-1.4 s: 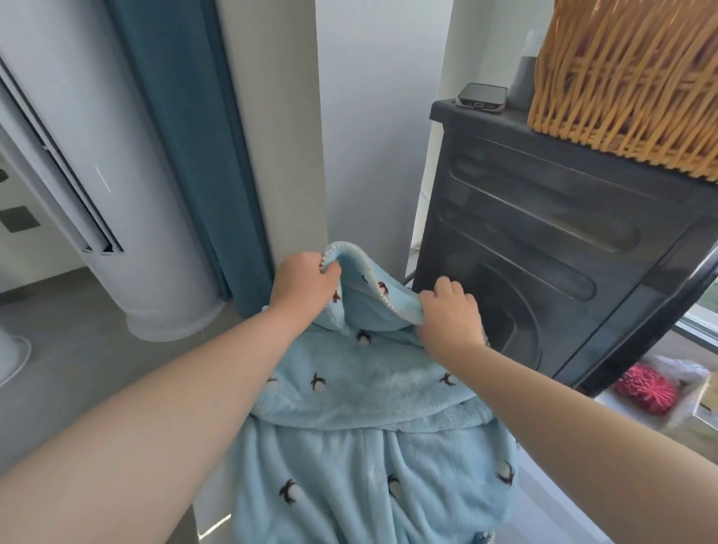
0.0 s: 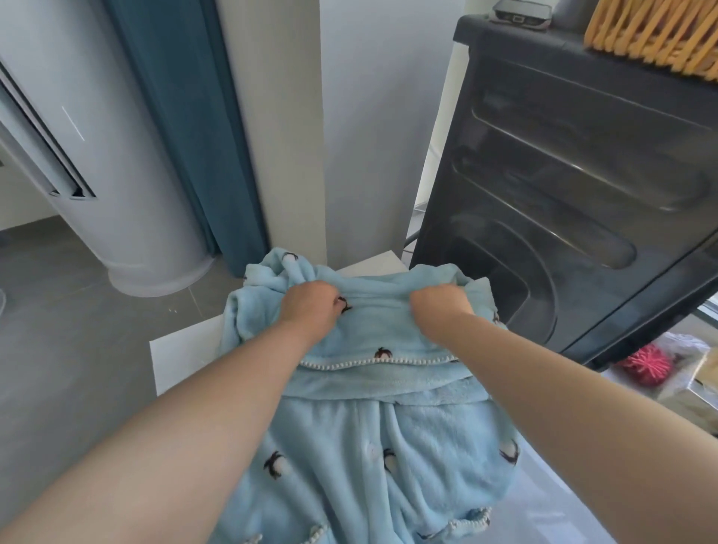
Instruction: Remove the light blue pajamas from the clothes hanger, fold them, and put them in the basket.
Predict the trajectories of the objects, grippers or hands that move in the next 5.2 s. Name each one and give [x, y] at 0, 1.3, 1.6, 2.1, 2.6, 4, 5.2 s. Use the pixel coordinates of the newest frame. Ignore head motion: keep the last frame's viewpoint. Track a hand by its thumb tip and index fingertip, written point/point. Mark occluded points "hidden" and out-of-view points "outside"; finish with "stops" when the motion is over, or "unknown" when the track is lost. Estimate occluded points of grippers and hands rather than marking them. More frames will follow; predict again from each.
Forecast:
light blue fleece pajama top: [370, 409] [357, 349] [358, 333] [372, 367] [385, 429] [361, 410] [343, 363]
left hand: [345, 294]/[335, 300] [266, 205]/[281, 214] [256, 176]/[272, 173] [256, 298]/[283, 284] [271, 399]/[296, 405] [343, 376]/[328, 332] [352, 424]/[353, 383]
right hand: [426, 323]/[420, 312] [424, 212]/[417, 211] [436, 181]/[430, 179] [465, 275]/[466, 264] [509, 383]/[495, 384] [396, 381]/[406, 329] [416, 343]/[430, 305]

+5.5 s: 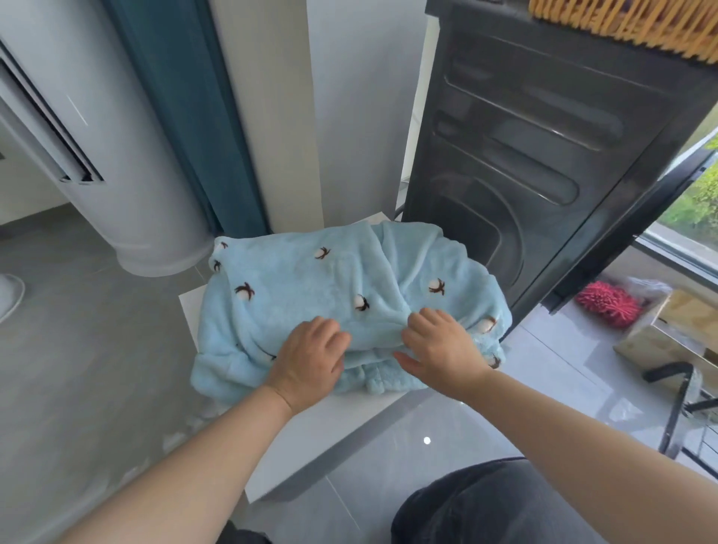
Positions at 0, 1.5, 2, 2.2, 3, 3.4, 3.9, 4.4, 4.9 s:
light blue fleece pajama top: [348, 306] [349, 309] [351, 307] [379, 295] [339, 314] [343, 314] [348, 317] [339, 314] [345, 318]
left hand: [337, 355]/[340, 347] [354, 339]/[355, 299] [360, 344]/[366, 298] [396, 347]/[401, 307] [247, 249]/[287, 261] [307, 252]/[286, 260] [320, 270]/[300, 278] [251, 250]/[257, 212] [310, 253]/[296, 255]
right hand: [396, 351]/[412, 345] [445, 274]/[471, 288] [447, 285]/[454, 292] [467, 241]/[475, 234] [322, 297]/[313, 282] [360, 288]/[338, 268] [363, 317]/[330, 286] [371, 299]/[369, 304] [366, 258]/[366, 250]

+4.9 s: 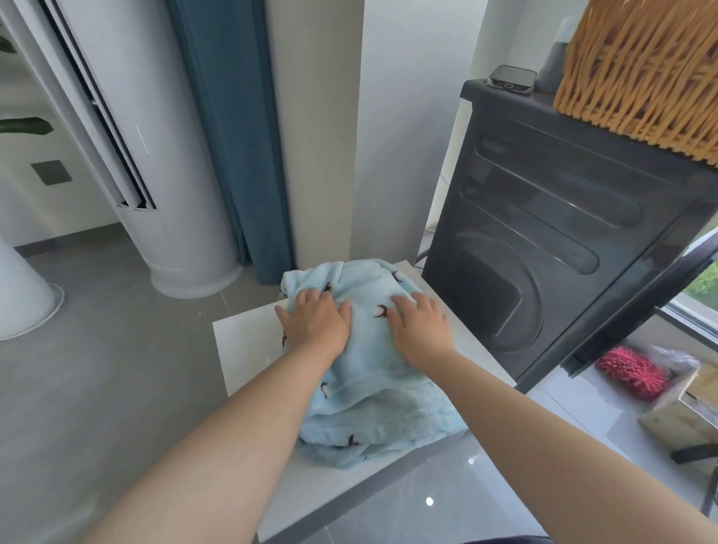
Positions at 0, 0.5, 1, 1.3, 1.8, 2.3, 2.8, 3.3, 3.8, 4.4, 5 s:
light blue fleece pajama top: [368, 361] [366, 362] [391, 275] [422, 113] outside outside outside outside outside outside outside
left hand: [341, 297]/[327, 297] [340, 304]/[317, 326] [345, 226]/[356, 244] [356, 37]/[382, 85] outside outside outside outside outside outside/[706, 7] outside
right hand: [392, 306]/[393, 298] [395, 323]/[410, 341] [420, 222]/[424, 250] [471, 47]/[474, 109] outside outside outside outside outside outside outside

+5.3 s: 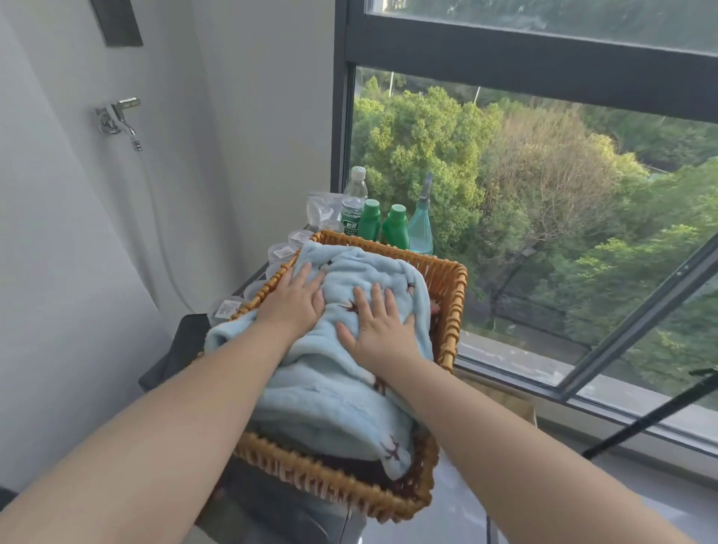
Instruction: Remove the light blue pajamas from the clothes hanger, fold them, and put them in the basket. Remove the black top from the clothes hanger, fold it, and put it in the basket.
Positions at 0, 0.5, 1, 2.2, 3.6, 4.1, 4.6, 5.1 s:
light blue fleece pajama top: [340, 353] [341, 345] [332, 341] [301, 257] stops
left hand: [319, 286]/[321, 263] [322, 315]/[319, 283] [324, 315]/[315, 282] outside unknown
right hand: [336, 321]/[357, 285] [334, 367]/[363, 301] [336, 361]/[365, 302] outside unknown

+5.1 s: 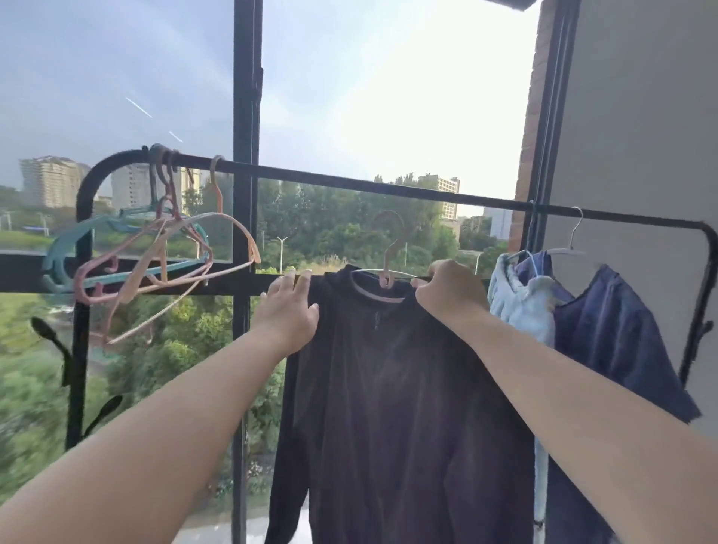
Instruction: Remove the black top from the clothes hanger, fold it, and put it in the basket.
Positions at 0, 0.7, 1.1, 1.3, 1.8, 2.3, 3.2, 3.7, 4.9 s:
black long-sleeved top: [398, 421] outside outside outside outside outside outside outside outside
pink plastic clothes hanger: [387, 282] [253, 424] [161, 462] [130, 464] [80, 455] [114, 460] [85, 471] [98, 467] [146, 454]
left hand: [316, 300]/[306, 265] [212, 421]/[179, 449] [108, 460]/[86, 465] [72, 465]/[49, 482] [13, 465]/outside [57, 468]/[27, 492] [25, 483]/[12, 505] [42, 484]/[23, 508] [97, 473]/[83, 499]
right hand: [417, 280]/[428, 289] [280, 408]/[307, 408] [223, 453]/[221, 457] [228, 454]/[199, 455] [242, 445]/[240, 468] [232, 457]/[248, 461] [275, 461]/[267, 447] [286, 458]/[269, 454] [266, 444]/[295, 403]

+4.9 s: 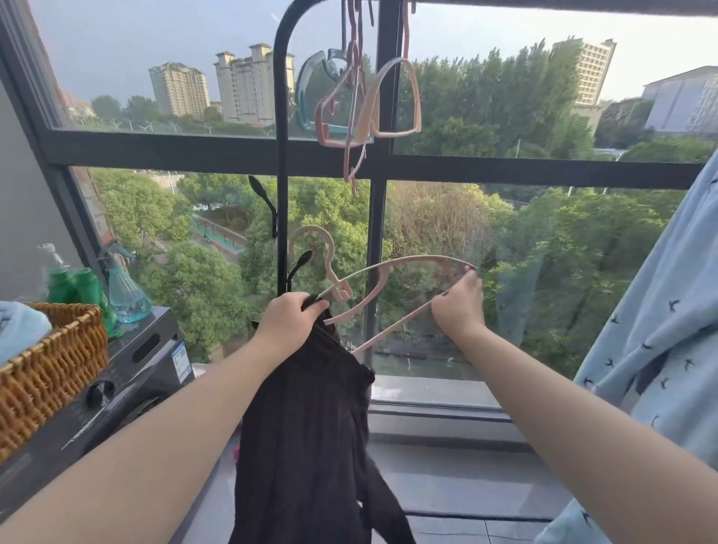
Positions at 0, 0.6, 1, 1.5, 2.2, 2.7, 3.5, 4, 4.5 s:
black long-sleeved top: [305, 437] [299, 410] [292, 412] [340, 381] [365, 319] [391, 301] [402, 325] [353, 369] [289, 429]
pink plastic clothes hanger: [350, 292] [358, 283] [351, 283] [423, 225] [530, 117] [568, 34] [497, 88] stops
left hand: [324, 297]/[314, 315] [331, 282]/[316, 303] [319, 278]/[321, 294] [339, 233]/[342, 252] [369, 185]/[361, 189] [399, 186]/[403, 185] [406, 190]/[415, 185] [368, 227]/[379, 218] [229, 298]/[246, 289]
right hand: [443, 300]/[466, 270] [427, 256]/[429, 259] [399, 263]/[436, 279] [490, 192]/[525, 216] [666, 101]/[667, 120] [712, 20]/[686, 44] [527, 102]/[526, 74] [407, 304]/[400, 252] [318, 320]/[319, 324]

